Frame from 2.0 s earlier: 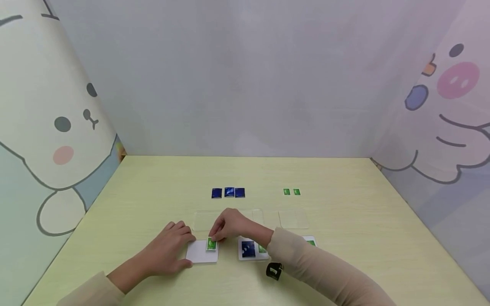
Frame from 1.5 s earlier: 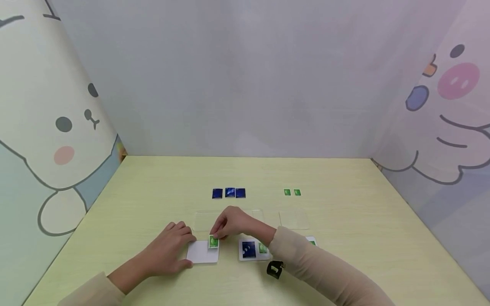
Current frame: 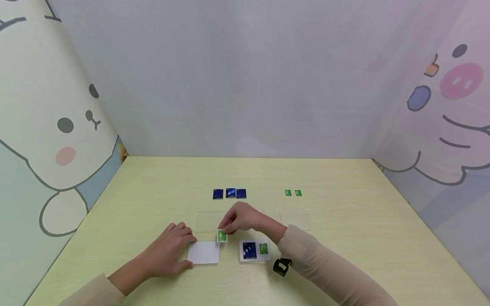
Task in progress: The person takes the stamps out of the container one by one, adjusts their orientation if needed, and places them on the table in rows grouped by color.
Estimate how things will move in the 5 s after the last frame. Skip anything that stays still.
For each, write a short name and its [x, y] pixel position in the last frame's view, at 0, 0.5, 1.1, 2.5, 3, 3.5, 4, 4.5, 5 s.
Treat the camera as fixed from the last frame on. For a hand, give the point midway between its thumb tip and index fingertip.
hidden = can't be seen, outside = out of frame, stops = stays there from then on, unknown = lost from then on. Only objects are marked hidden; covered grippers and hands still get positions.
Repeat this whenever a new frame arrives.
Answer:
green stamp with white border: [222, 236] [224, 235] [231, 231] [241, 224] [248, 219] [253, 216] [256, 213] [260, 210] [264, 205]
right hand: [220, 235] [223, 233] [230, 230] [241, 222] [247, 217] [252, 213] [256, 210] [260, 208] [265, 202]

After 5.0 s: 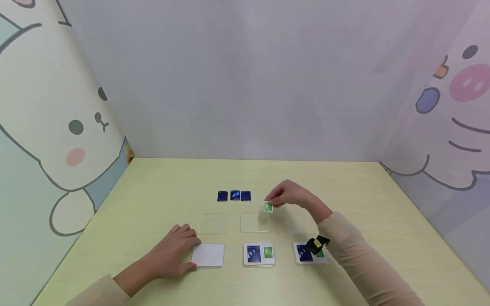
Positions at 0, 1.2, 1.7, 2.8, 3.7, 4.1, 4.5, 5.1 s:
green stamp with white border: [268, 207] [273, 203] [276, 201] [277, 200] [279, 198] stops
right hand: [269, 204] [274, 199] [276, 199] [278, 198] [280, 196] stops

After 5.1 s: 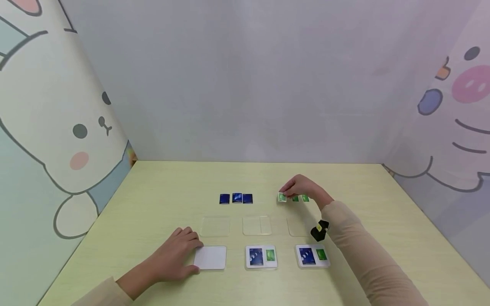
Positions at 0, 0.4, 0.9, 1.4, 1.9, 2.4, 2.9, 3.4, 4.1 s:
right hand: [284, 195] [285, 196] [286, 195] [288, 196] [287, 195] [289, 195] [292, 197] [292, 203] [294, 216]

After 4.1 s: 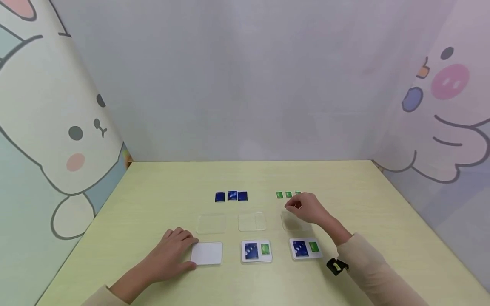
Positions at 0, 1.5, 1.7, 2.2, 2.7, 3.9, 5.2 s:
left hand: [195, 257] [218, 248] [222, 247] [231, 246] [238, 249] [248, 255] [249, 257]
right hand: [288, 210] [277, 238] [275, 240] [271, 247] [269, 254] [266, 253] [263, 255]

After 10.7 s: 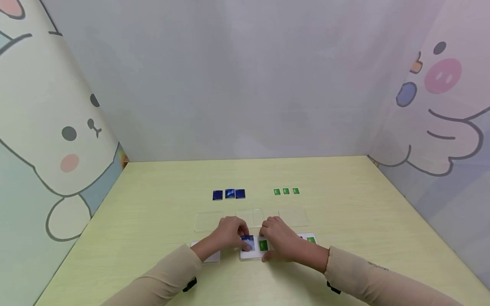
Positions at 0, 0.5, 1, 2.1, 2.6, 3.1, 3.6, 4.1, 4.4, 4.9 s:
dark blue stamp: [247, 243] [247, 243] [246, 242] [248, 246] [247, 244] [242, 242] [239, 243] [237, 240] [236, 238] [233, 235]
left hand: [249, 248] [248, 247] [246, 247] [248, 247] [246, 247] [242, 243] [239, 243] [236, 240] [235, 238] [232, 235]

